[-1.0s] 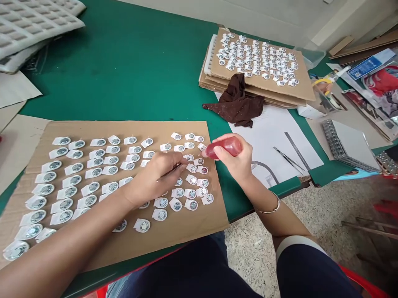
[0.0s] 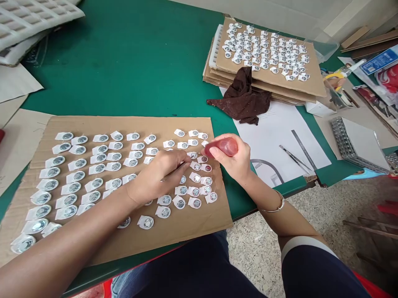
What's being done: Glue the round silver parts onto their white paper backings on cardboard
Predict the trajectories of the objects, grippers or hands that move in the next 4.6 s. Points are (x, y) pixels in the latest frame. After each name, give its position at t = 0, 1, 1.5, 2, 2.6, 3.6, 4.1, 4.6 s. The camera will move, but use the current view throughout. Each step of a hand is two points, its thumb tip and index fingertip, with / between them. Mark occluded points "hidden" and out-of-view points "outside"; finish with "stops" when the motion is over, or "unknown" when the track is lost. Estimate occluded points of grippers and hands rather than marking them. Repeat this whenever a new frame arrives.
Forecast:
red squeeze glue bottle: (221, 148) (221, 152) (220, 152) (219, 153) (217, 153) (236, 98) (229, 106) (229, 106)
metal tweezers: (174, 170) (176, 168) (174, 167) (172, 160) (169, 158) (167, 145) (177, 147) (177, 148)
left hand: (189, 164)/(187, 172) (189, 163)/(190, 169) (185, 163)/(187, 169) (187, 160)/(189, 162) (186, 159)/(189, 160) (186, 146)/(187, 147) (190, 146)/(192, 146) (190, 145)/(192, 146)
right hand: (210, 150)/(216, 142) (208, 156)/(215, 146) (208, 156)/(215, 146) (207, 156)/(214, 147) (205, 158)/(211, 148) (250, 78)/(233, 92) (235, 90)/(229, 98) (234, 93)/(225, 96)

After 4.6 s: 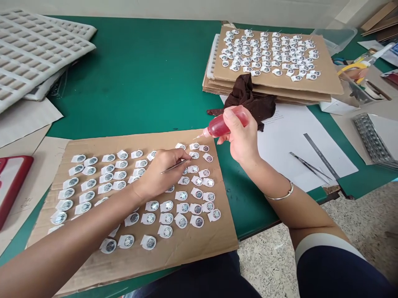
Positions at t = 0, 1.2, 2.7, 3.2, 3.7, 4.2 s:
red squeeze glue bottle: (225, 123) (205, 142) (206, 140) (208, 138) (210, 139) (226, 138)
metal tweezers: (177, 166) (197, 188) (196, 187) (193, 188) (187, 180) (176, 161)
left hand: (190, 162)/(192, 162) (195, 175)/(196, 176) (192, 174)/(196, 178) (184, 173)/(193, 178) (186, 171)/(190, 176) (189, 160)/(191, 161)
right hand: (228, 111)/(221, 111) (191, 145)/(202, 136) (192, 143)/(203, 135) (193, 142)/(205, 134) (191, 145)/(205, 136) (211, 142)/(221, 129)

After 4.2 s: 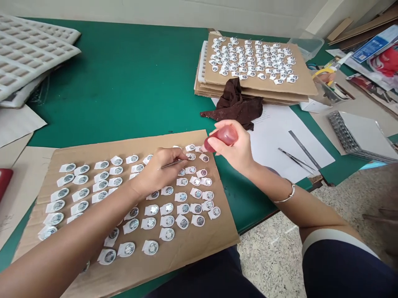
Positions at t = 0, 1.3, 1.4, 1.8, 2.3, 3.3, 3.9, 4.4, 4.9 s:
red squeeze glue bottle: (221, 137) (217, 152) (217, 153) (216, 155) (216, 155) (216, 153) (213, 154) (224, 143) (238, 136)
metal tweezers: (175, 163) (170, 167) (170, 167) (172, 166) (171, 165) (169, 163) (168, 163) (170, 162) (136, 137)
left hand: (187, 161)/(189, 163) (187, 164)/(189, 164) (187, 163)/(190, 164) (187, 163)/(189, 165) (187, 163)/(190, 162) (185, 163)/(186, 163) (186, 162)/(187, 162) (186, 163)/(188, 162) (154, 134)/(152, 135)
right hand: (208, 142)/(216, 129) (207, 154)/(212, 146) (205, 156)/(211, 148) (205, 158)/(211, 150) (205, 159)/(211, 151) (207, 155)/(210, 147) (204, 157)/(208, 149) (224, 137)/(221, 139) (249, 122)/(232, 135)

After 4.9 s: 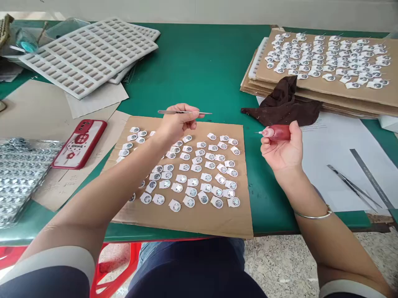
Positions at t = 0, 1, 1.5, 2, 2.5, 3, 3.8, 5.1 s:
red squeeze glue bottle: (279, 132) (275, 129) (271, 122) (271, 114) (272, 120) (270, 122) (245, 131) (243, 133)
metal tweezers: (185, 113) (188, 116) (192, 126) (199, 140) (209, 153) (209, 155) (223, 172) (222, 173)
left hand: (199, 113)/(197, 114) (201, 121)/(199, 120) unknown
right hand: (297, 119)/(272, 129) (288, 116)/(268, 124) (282, 113)/(269, 117) (282, 102)/(263, 110) (282, 104)/(268, 118) (275, 108)/(265, 121) (233, 129)/(239, 132) (228, 131)/(237, 132)

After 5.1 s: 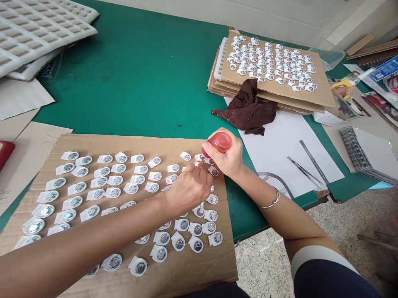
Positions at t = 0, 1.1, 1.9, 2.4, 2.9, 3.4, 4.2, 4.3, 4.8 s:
red squeeze glue bottle: (218, 144) (220, 140) (222, 140) (245, 137) (235, 148) (232, 149) stops
metal tweezers: (201, 189) (203, 190) (202, 190) (188, 169) (186, 174) (186, 175) (187, 175) stops
left hand: (203, 176)/(205, 179) (202, 176)/(203, 179) (198, 177)/(202, 178) (199, 165)/(199, 170) (200, 167)/(200, 172) (201, 169)/(200, 173) (199, 168)/(197, 174) (199, 168)/(197, 174) (200, 167)/(200, 170)
right hand: (203, 144)/(212, 144) (205, 141)/(214, 141) (204, 143)/(216, 142) (232, 137)/(241, 123) (222, 148)/(228, 144) (220, 148)/(226, 145) (217, 152)/(224, 148) (217, 153)/(224, 147) (218, 149)/(224, 147)

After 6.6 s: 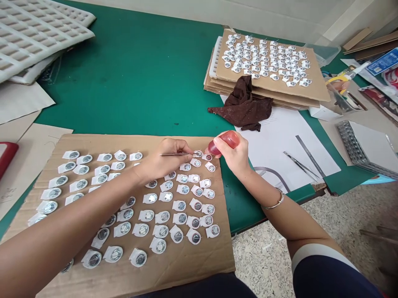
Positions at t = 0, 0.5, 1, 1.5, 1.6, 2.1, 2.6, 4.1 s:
red squeeze glue bottle: (225, 142) (223, 143) (242, 135) (220, 124) (217, 127) (219, 129) (199, 138) (196, 141)
metal tweezers: (178, 154) (178, 153) (169, 151) (164, 165) (165, 164) (165, 167) (180, 187) (182, 187)
left hand: (194, 157)/(193, 159) (194, 156)/(192, 158) (188, 154)/(186, 155) (176, 164)/(179, 162) (177, 162)/(180, 161) (178, 163)/(181, 163) (176, 175)/(182, 177) (177, 176)/(183, 176)
right hand: (215, 140)/(218, 141) (214, 141)/(217, 142) (249, 122)/(239, 127) (224, 106)/(216, 118) (220, 110)/(216, 122) (221, 114)/(218, 124) (186, 136)/(195, 137) (183, 140)/(193, 140)

